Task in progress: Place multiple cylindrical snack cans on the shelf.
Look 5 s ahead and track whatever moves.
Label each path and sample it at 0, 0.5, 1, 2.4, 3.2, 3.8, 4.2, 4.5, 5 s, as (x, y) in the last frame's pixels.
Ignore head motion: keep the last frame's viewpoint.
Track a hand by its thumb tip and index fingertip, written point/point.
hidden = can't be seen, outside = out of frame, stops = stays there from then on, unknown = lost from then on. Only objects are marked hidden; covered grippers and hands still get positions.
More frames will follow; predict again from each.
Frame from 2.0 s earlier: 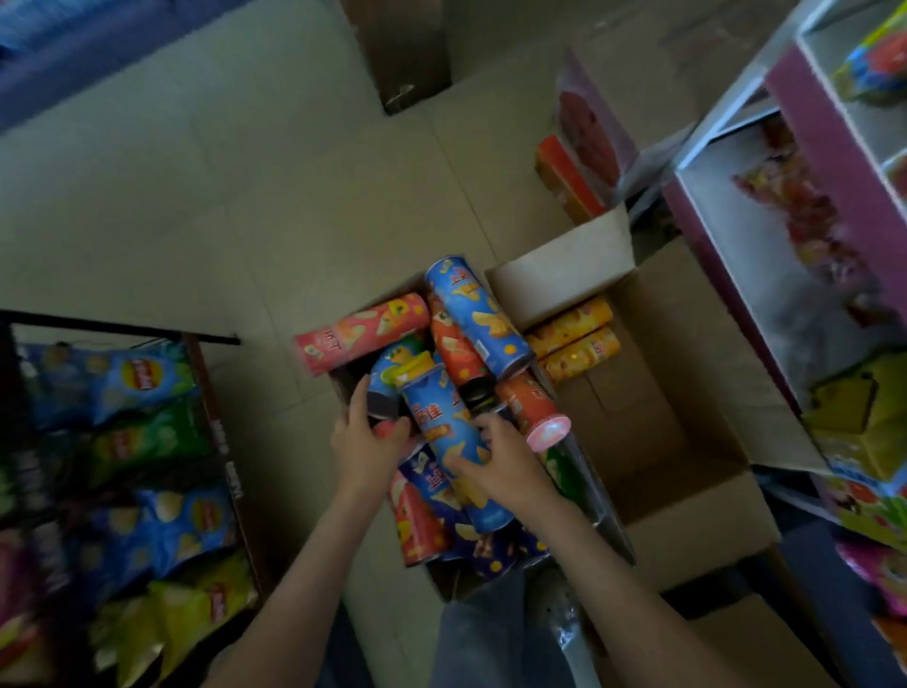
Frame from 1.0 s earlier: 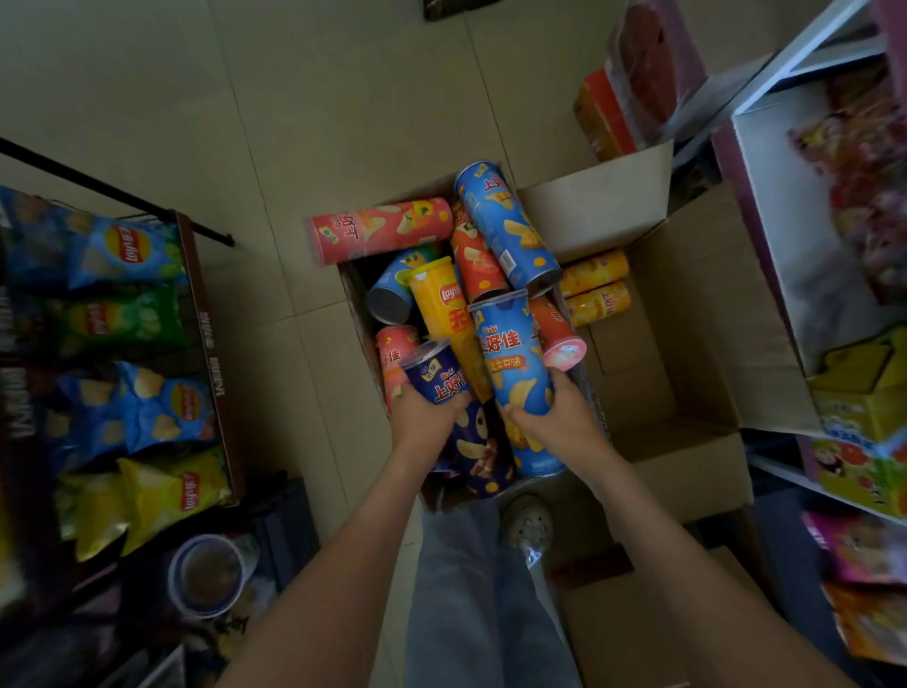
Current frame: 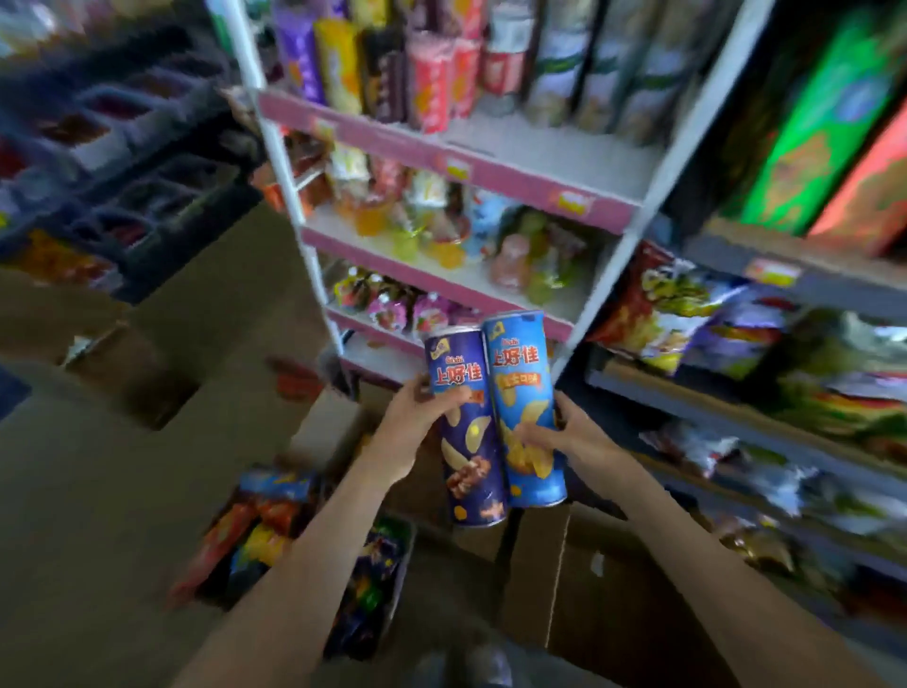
light blue chip can: (524, 410) outside outside hidden hidden hidden hidden hidden hidden
dark blue chip can: (466, 426) outside outside hidden hidden outside outside outside outside
left hand: (478, 399)/(458, 398) outside outside unknown
right hand: (513, 432)/(519, 401) outside outside unknown

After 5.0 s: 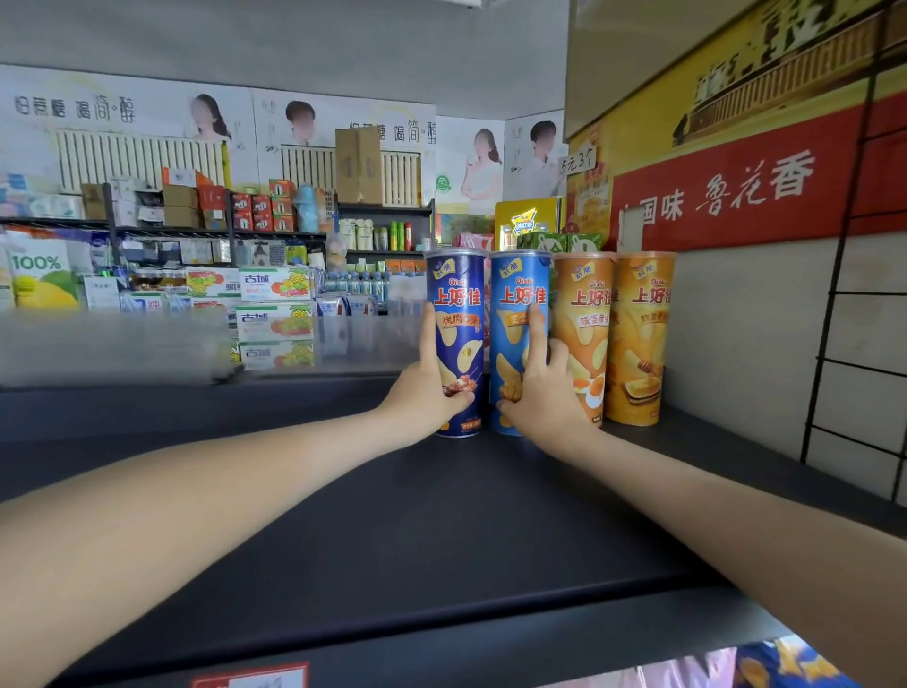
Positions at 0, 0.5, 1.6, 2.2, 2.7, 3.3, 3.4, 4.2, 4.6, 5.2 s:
left hand: (474, 392)/(428, 304) (441, 423)/(406, 391) unknown
right hand: (499, 399)/(538, 304) (456, 425)/(470, 384) unknown

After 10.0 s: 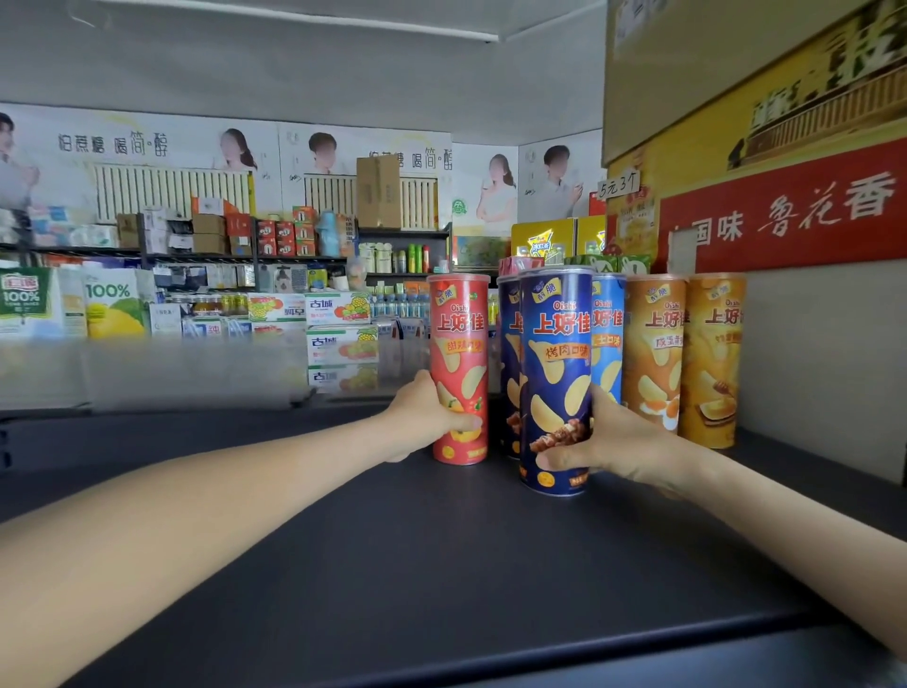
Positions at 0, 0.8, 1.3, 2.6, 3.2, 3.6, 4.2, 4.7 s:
pink chip can: (459, 369) (458, 394) stops
left hand: (484, 426)/(452, 383) (423, 458)/(404, 448) unknown
right hand: (535, 462)/(544, 403) (573, 433)/(612, 402) unknown

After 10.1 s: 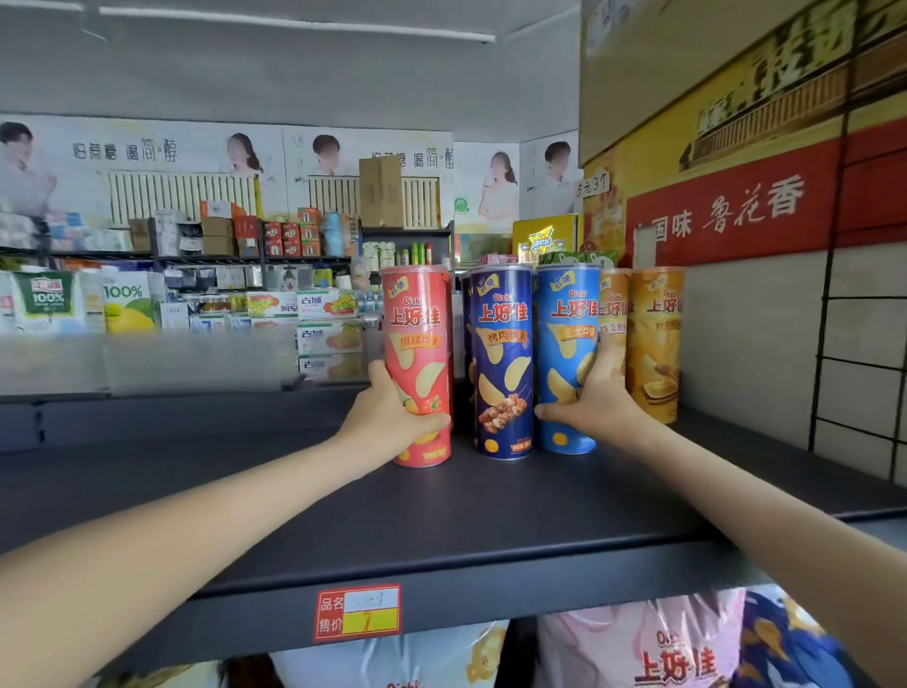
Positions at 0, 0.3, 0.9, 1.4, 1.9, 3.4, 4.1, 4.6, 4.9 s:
left hand: (451, 416)/(403, 377) (453, 411)/(406, 374) (461, 413)/(415, 381) (438, 467)/(371, 417) unknown
right hand: (535, 415)/(587, 344) (529, 414)/(595, 334) (529, 413)/(603, 343) (503, 416)/(509, 386) unknown

